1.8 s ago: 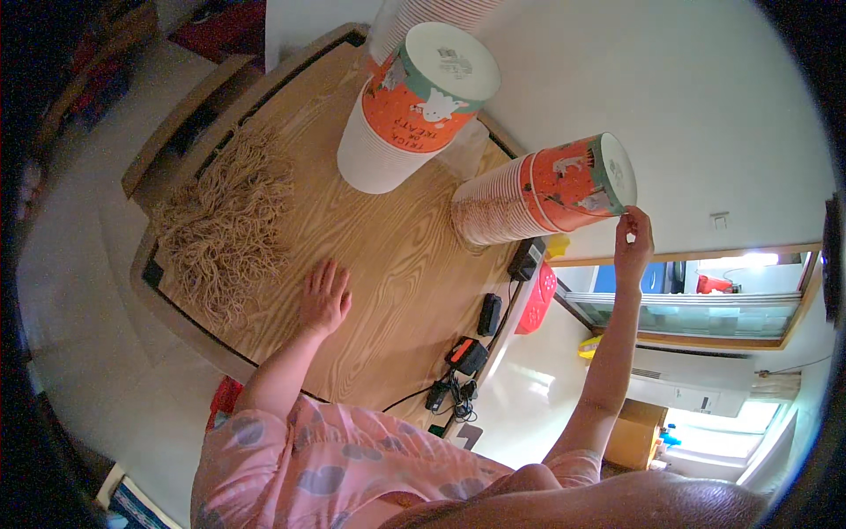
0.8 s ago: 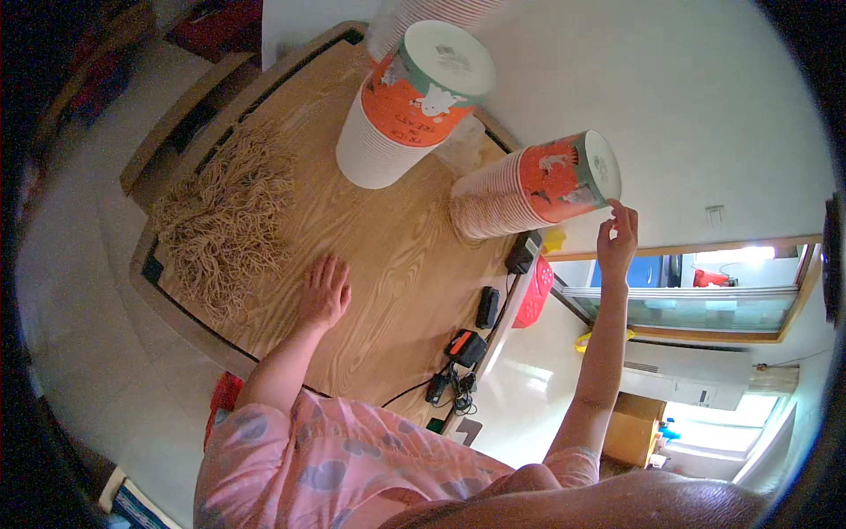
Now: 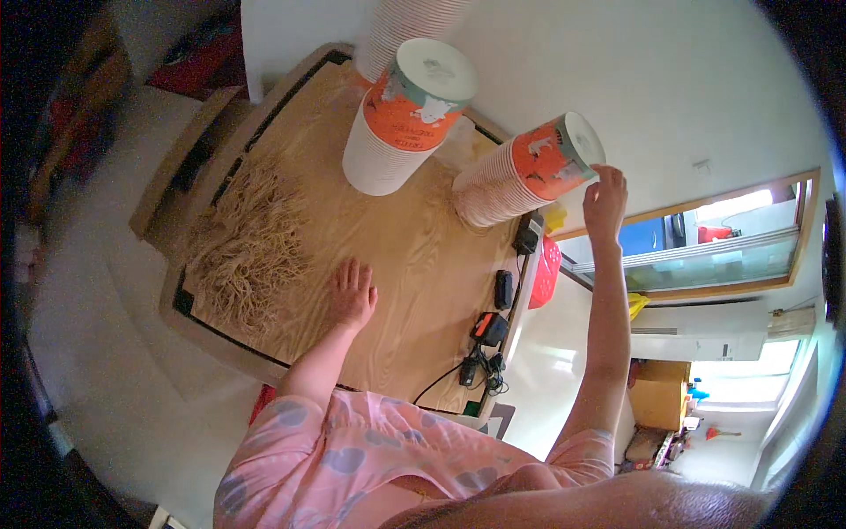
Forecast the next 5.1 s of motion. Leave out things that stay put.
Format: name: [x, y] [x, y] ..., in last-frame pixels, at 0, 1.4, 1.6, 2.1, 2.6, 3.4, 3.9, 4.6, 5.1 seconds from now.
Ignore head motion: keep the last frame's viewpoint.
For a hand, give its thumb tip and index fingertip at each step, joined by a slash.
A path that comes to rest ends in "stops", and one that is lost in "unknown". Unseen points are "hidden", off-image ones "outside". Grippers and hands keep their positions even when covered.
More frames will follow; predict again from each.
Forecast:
left hand: [373, 290]/[366, 268] [470, 202]/[473, 188] [503, 186]/[508, 173] [496, 191]/[506, 178] [496, 188]/[504, 176] [495, 188]/[504, 177] [497, 190]/[504, 181] [499, 185]/[506, 173] [497, 185]/[505, 173]
right hand: [597, 184]/[593, 167] [573, 157]/[578, 146] [556, 202]/[562, 200] [533, 208]/[535, 202] stops

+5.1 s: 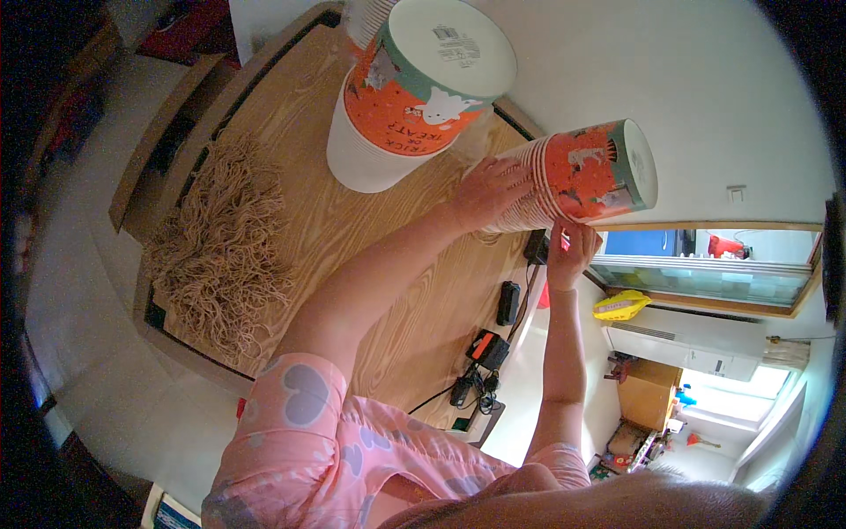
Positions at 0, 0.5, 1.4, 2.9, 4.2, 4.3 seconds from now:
left hand: [518, 197]/[529, 183] [519, 201]/[534, 186] [522, 200]/[534, 185] [304, 335]/[311, 319] [347, 75]/[349, 80] [345, 73]/[347, 78]
right hand: [559, 224]/[565, 223] [560, 228]/[565, 226] [559, 226]/[566, 221] [608, 214]/[629, 201] [462, 139]/[455, 143] [463, 136]/[456, 141]

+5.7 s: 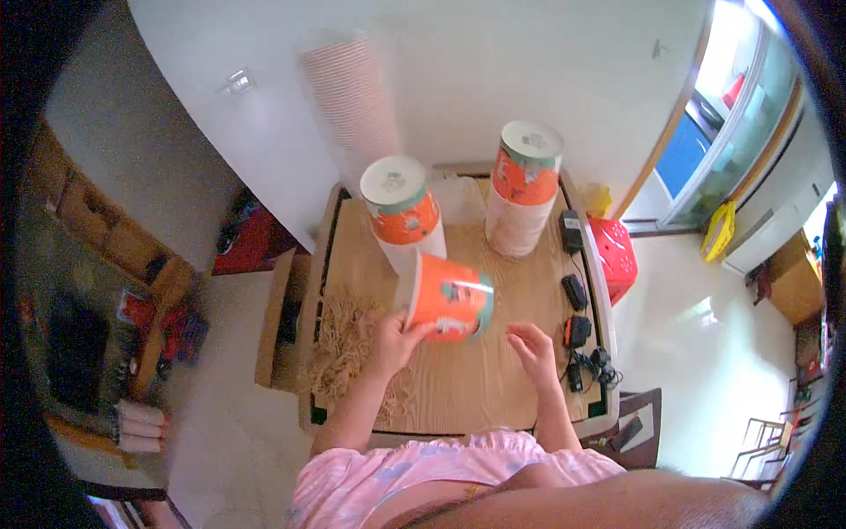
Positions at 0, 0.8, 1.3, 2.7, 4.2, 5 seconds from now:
orange Halloween paper bucket: [447, 299] [468, 387] [476, 376] stops
left hand: [429, 328]/[427, 315] [477, 412]/[478, 399] [453, 397]/[454, 382] [398, 377]/[397, 372] [395, 355]/[393, 355] [367, 378]/[364, 375]
right hand: [507, 339]/[506, 329] [501, 379]/[502, 368] [529, 242]/[540, 219] [519, 299]/[520, 284] [490, 372]/[485, 366] [604, 342]/[599, 349]

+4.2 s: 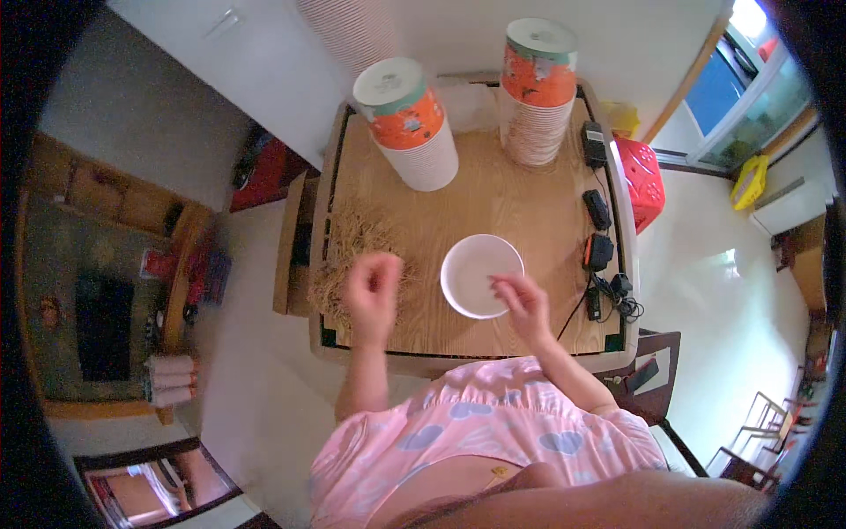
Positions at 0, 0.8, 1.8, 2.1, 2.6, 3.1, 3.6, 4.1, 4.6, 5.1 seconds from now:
orange Halloween paper bucket: [482, 275] [482, 275] [482, 275] [482, 275] [482, 275] [482, 275] [482, 275] [483, 294] [477, 308] [477, 309]
piece of jute twine: hidden hidden [496, 310] [491, 292] [496, 296] [490, 303] [493, 300] [478, 301] [484, 292] [498, 287]
left hand: [391, 264]/[389, 263] [376, 295]/[373, 291] [498, 310]/[503, 297] [489, 297]/[482, 273] [492, 300]/[494, 300] [485, 306]/[487, 305] [488, 305]/[488, 301] [476, 302]/[476, 300] [481, 290]/[481, 291] [495, 283]/[492, 288]
right hand: [499, 286]/[494, 280] [627, 262]/[620, 269] [509, 307]/[496, 303] [504, 294]/[497, 289] [510, 294]/[505, 291] [497, 307]/[497, 300] [503, 302]/[505, 299] [489, 256]/[485, 243] [516, 302]/[514, 283] [515, 304]/[515, 287]

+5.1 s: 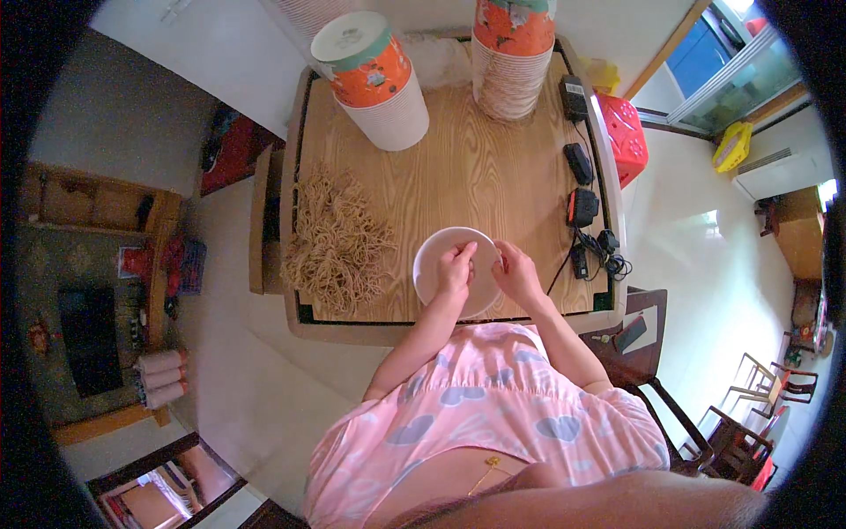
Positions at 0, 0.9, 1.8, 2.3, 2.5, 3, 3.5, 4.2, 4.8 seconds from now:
orange Halloween paper bucket: [457, 272] [457, 271] [455, 273] [477, 288] [477, 289] [481, 297] [486, 295] stops
left hand: [475, 244]/[471, 249] [476, 239]/[476, 242] [466, 236]/[465, 233] [476, 248]/[471, 244] [477, 239]/[472, 236] [476, 237]/[477, 238] [474, 238]/[475, 242] [475, 238]/[478, 240] [484, 236]/[488, 238]
right hand: [497, 265]/[495, 246] [496, 236]/[491, 236] [491, 223]/[492, 226] [485, 232]/[486, 231] [485, 232]/[488, 229] [479, 256]/[482, 249] [486, 240]/[488, 238] [489, 247]/[490, 245] [498, 241]/[499, 239]

